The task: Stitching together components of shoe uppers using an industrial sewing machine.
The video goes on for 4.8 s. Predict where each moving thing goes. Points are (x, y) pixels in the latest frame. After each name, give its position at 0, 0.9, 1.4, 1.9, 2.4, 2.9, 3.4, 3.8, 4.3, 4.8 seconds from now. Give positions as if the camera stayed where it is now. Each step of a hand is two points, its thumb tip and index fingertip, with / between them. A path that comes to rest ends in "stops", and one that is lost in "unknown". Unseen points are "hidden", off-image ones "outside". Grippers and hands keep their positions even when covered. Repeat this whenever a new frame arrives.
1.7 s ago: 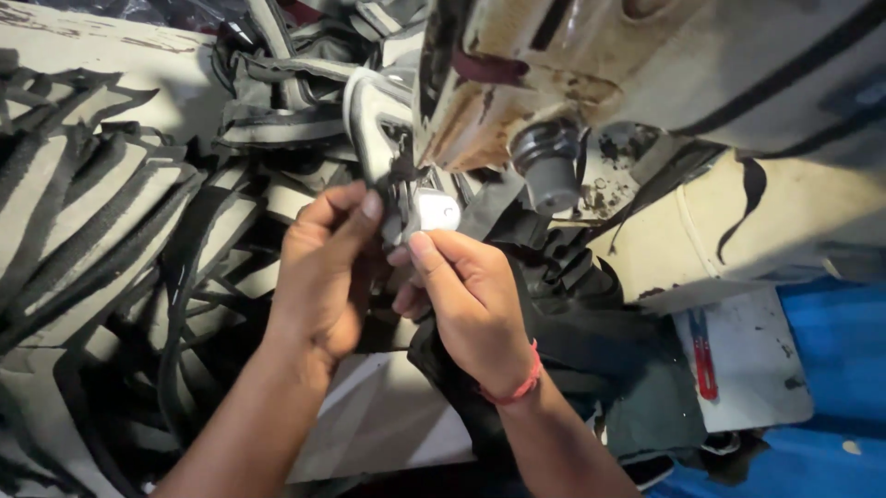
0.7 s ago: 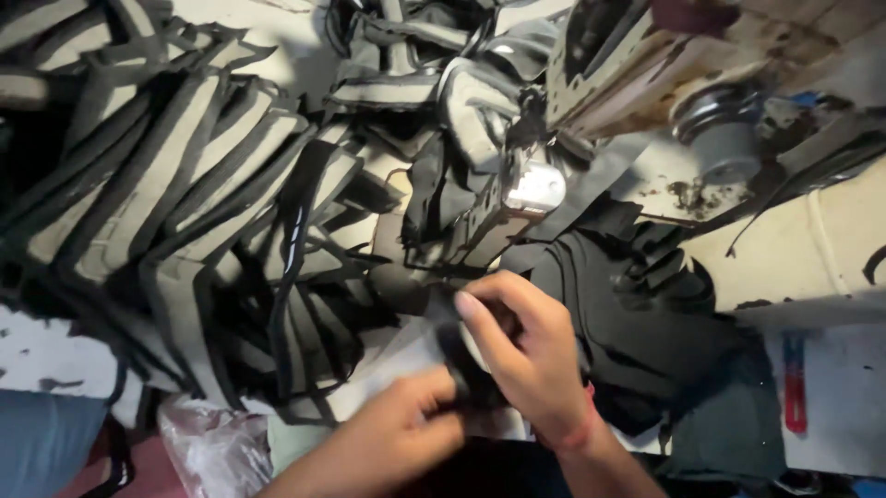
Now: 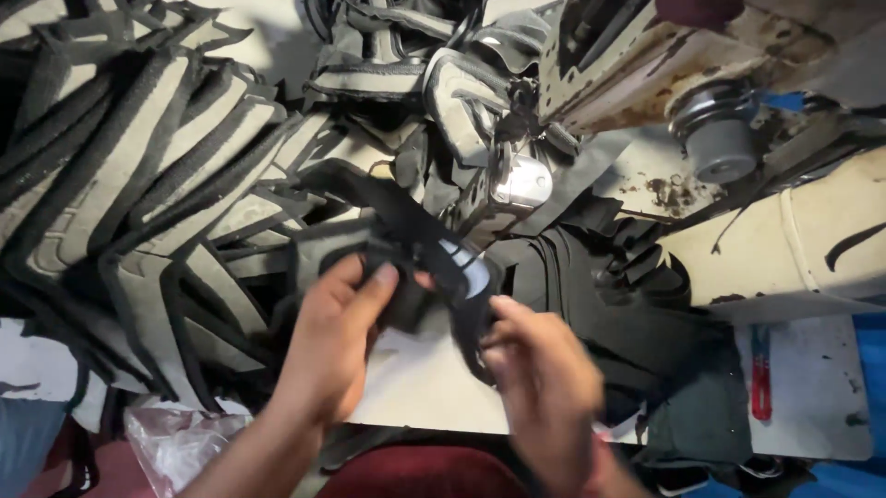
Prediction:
grey and black L-shaped shoe panel: (450, 260) (427, 249) (404, 295) (389, 276) (391, 350) (465, 327) (476, 319) (476, 303) (494, 254) (489, 204)
black fabric lining piece: (381, 277) (362, 264) (384, 296) (372, 283) (407, 330) hidden hidden hidden hidden hidden
left hand: (390, 280)/(416, 275) (352, 255)/(372, 231) (375, 274)/(418, 269) (376, 313)/(412, 295) (374, 244)/(402, 222) (467, 256)/(484, 228) (490, 232)/(486, 192) (492, 227)/(488, 191) (475, 269)/(487, 247) (476, 180)/(480, 164)
right hand: (501, 347)/(505, 303) (415, 322)/(421, 328) (442, 371)/(427, 332) (431, 372)/(432, 325) (449, 405)/(443, 419) (499, 414)/(489, 424) (504, 416)/(509, 435) (501, 392)/(486, 395) (535, 296)/(520, 316) (507, 227)/(488, 228)

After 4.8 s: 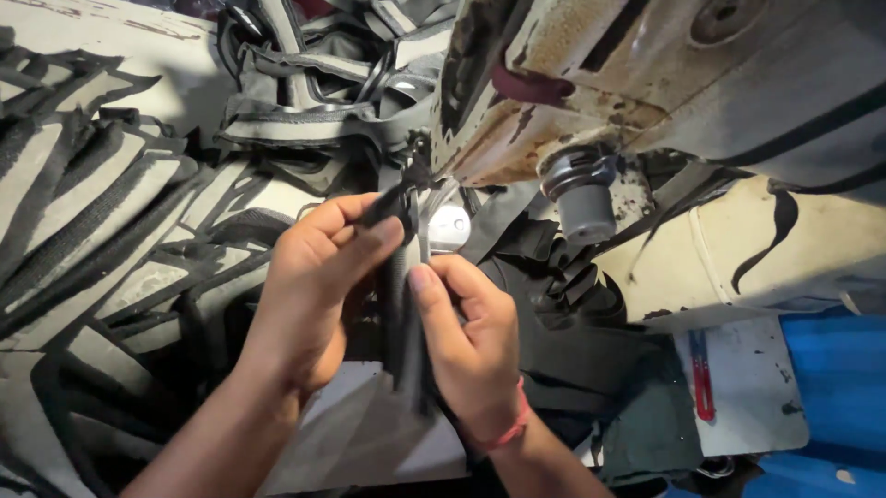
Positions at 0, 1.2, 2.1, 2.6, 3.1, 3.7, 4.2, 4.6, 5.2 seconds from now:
grey and black L-shaped shoe panel: (407, 256) (392, 142) stops
grey and black L-shaped shoe panel: (225, 312) (225, 312) (225, 312) (420, 309) (320, 354) (331, 422) (408, 390) (411, 386) (410, 354)
black fabric lining piece: hidden (507, 348) outside (329, 354) (311, 363) (342, 400) hidden hidden hidden
left hand: (388, 238)/(394, 218) (391, 368)/(404, 358) outside (327, 381)/(356, 371) (309, 373)/(348, 355) (303, 320)/(328, 291) (411, 316)/(405, 266) (419, 292)/(404, 251) (409, 297)/(405, 261)
right hand: (422, 282)/(405, 284) (494, 397)/(495, 380) (243, 388)/(260, 364) (432, 377)/(420, 349) (376, 429)/(370, 397) (388, 469)/(387, 482) (446, 492)/outside (448, 474)/(450, 489) (446, 429)/(430, 442)

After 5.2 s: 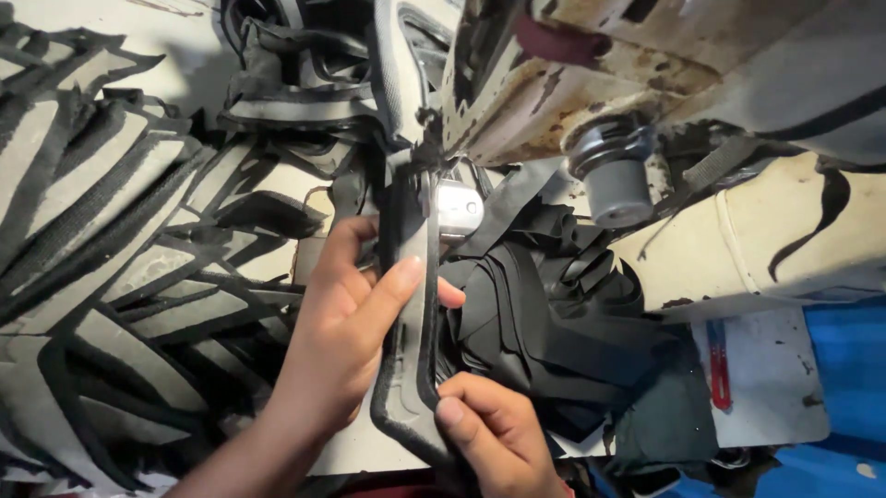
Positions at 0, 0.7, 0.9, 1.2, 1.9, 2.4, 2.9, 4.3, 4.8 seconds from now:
grey and black L-shaped shoe panel: (411, 332) (414, 231) (415, 222) (408, 225) (415, 119) (419, 102) stops
grey and black L-shaped shoe panel: hidden hidden hidden hidden hidden hidden hidden (402, 235) (317, 352)
black fabric lining piece: hidden hidden hidden hidden hidden hidden (530, 338) (358, 452) (303, 342)
left hand: (409, 272)/(405, 233) (408, 251)/(395, 250) (403, 249)/(402, 232) (387, 309)/(391, 291) (383, 178)/(396, 162) (371, 340)/(379, 315) (393, 376)/(396, 353) (345, 419)/(369, 416) (279, 346)/(339, 332)
right hand: (448, 411)/(431, 424) (453, 271)/(441, 264) (438, 259)/(418, 262) (431, 271)/(408, 282) (414, 288)/(397, 291) (452, 470)/(430, 459) (573, 395)/(567, 371) (407, 335)/(430, 303) (375, 429)/(349, 400)

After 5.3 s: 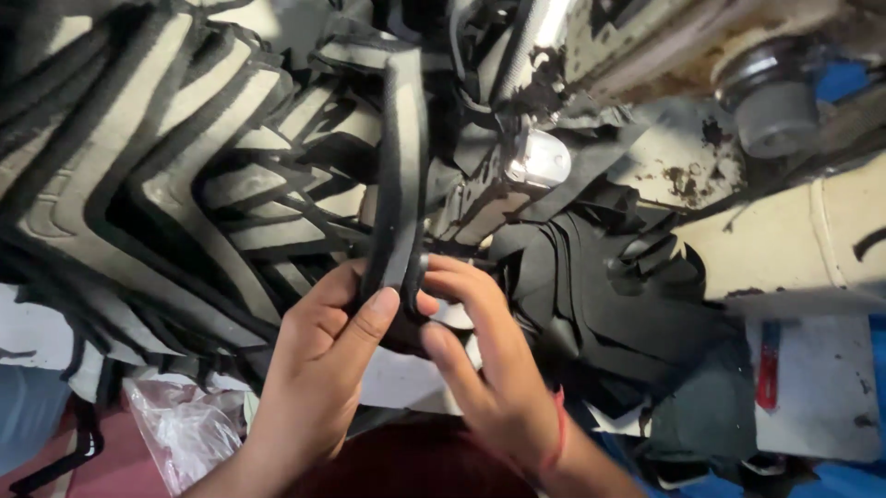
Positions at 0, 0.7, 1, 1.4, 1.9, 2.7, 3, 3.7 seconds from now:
grey and black L-shaped shoe panel: (399, 235) (455, 324) (483, 315) (477, 300) (485, 270) (514, 193) (509, 160) outside
left hand: (386, 300)/(413, 277) (466, 245)/(473, 198) (508, 234)/(517, 199) (499, 199)/(504, 162) (500, 188)/(503, 148) (480, 207)/(474, 207) (465, 242)/(470, 228) (512, 107)/(507, 100)
right hand: (427, 342)/(432, 290) (469, 411)/(472, 427) (497, 427)/(500, 438) (489, 399)/(490, 413) (506, 351)/(489, 360) (533, 207)/(507, 207) (535, 206)/(509, 226) (471, 314)/(462, 310)

